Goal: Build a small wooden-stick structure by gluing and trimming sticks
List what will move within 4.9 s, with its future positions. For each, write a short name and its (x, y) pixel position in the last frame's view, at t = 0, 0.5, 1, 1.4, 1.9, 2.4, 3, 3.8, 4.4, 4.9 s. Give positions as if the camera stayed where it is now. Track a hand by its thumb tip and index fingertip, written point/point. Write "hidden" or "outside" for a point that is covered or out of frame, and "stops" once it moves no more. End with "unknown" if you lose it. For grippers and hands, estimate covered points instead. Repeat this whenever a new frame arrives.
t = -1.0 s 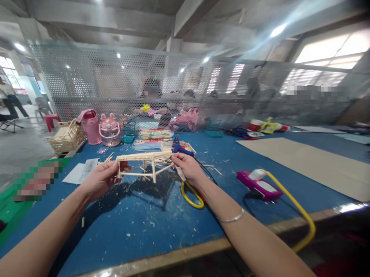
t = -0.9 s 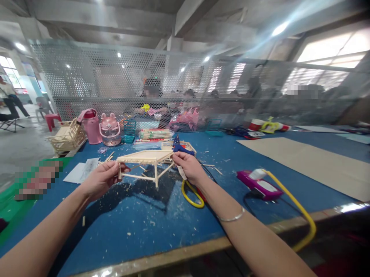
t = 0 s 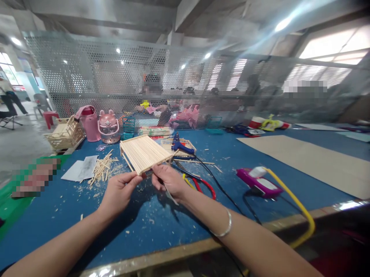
wooden-stick roof structure: (145, 154) (139, 152) (151, 158) (152, 157) (149, 155) (145, 156) (152, 148) (153, 158) (143, 173) (145, 173)
small grey-white sandpaper piece: (171, 195) (190, 208) (190, 175) (190, 176) (185, 177) (182, 179) (186, 175) (189, 180) (185, 189) (187, 183)
left hand: (141, 178)/(147, 179) (137, 173)/(141, 172) (142, 183)/(145, 188) (126, 162)/(126, 166) (134, 168)/(139, 166) (136, 167)/(133, 173) (126, 164)/(120, 152) (126, 163)/(132, 162) (132, 165)/(134, 166) (138, 174)/(139, 164)
right hand: (152, 163)/(157, 186) (156, 201)/(163, 205) (168, 160)/(167, 162) (166, 163)/(167, 164) (163, 163)/(161, 164) (160, 166)/(158, 166) (165, 161)/(162, 161) (168, 171)/(160, 165) (161, 179)/(153, 170) (164, 177)/(150, 172)

